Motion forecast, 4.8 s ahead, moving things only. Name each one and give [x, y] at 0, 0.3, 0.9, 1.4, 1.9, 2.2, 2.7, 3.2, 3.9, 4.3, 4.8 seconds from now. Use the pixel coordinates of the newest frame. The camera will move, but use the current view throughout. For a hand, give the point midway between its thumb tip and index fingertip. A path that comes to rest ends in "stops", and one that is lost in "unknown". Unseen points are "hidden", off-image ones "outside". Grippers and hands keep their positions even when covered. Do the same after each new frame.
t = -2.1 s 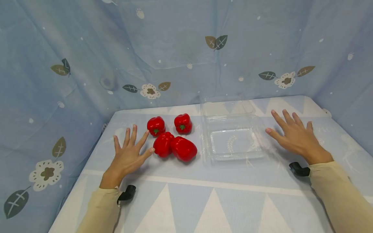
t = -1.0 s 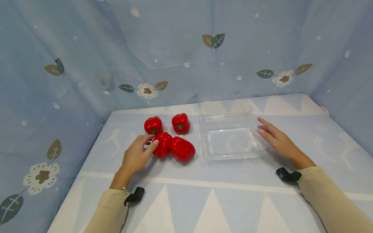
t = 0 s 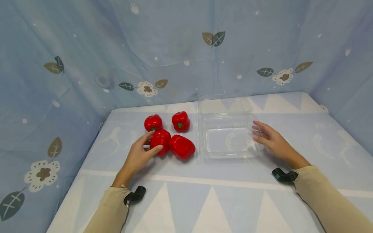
red bell pepper: [160, 142] [158, 139] [159, 125] [166, 120] [174, 115] [179, 114] [188, 111] [198, 109] [211, 109] [219, 110] [222, 112]
left hand: [156, 138] [154, 133] [152, 122] [159, 113] [165, 110] [170, 109] [183, 103] [190, 104] [207, 104] [216, 105] [221, 107]

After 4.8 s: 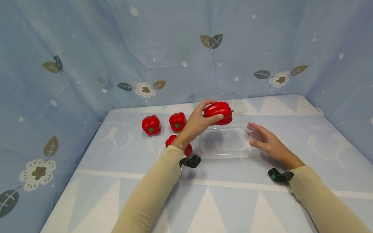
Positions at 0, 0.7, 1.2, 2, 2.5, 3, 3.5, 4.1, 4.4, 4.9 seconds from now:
red bell pepper: [218, 113] [224, 120] [228, 122] [232, 125] [235, 126] stops
left hand: [217, 109] [225, 114] [228, 116] [231, 121] [233, 123] [234, 125] [234, 126] [235, 125] [233, 125] [224, 123]

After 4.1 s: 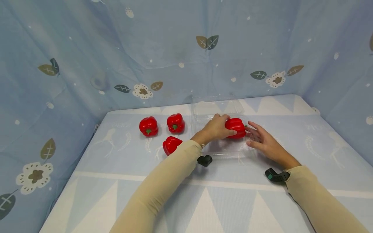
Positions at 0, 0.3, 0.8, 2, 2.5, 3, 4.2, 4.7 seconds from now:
left hand: [232, 126] [229, 125] [220, 123] [184, 130] [176, 132] [176, 139] [171, 139] [171, 135]

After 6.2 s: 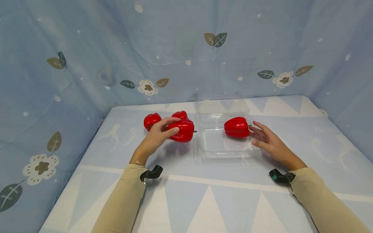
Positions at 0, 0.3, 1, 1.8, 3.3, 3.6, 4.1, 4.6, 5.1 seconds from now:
red bell pepper: [181, 130] [185, 126] [192, 124] [199, 122] [211, 125] stops
left hand: [177, 125] [182, 120] [188, 119] [195, 118] [210, 122] [212, 121] [214, 123] stops

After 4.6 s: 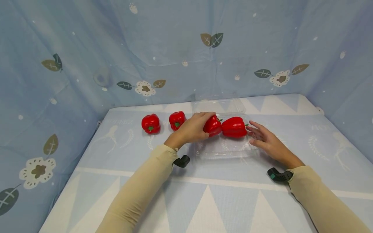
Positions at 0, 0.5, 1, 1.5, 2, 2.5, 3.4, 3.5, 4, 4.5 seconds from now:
left hand: [211, 126] [210, 126] [210, 127] [212, 127] [212, 128] [214, 128] [214, 127] [212, 127] [199, 127] [186, 125]

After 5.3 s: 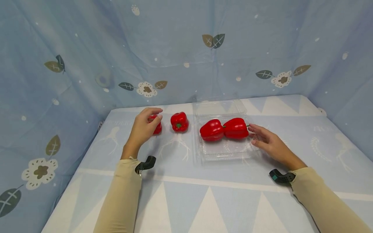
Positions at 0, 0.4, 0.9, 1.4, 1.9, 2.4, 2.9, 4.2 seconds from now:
red bell pepper: [154, 126] [154, 126] [152, 125] [153, 125] [152, 126] [151, 125] [151, 125] [149, 118]
left hand: [160, 113] [152, 115] [152, 118] [151, 120] [150, 121] [148, 121] [147, 119] [144, 111]

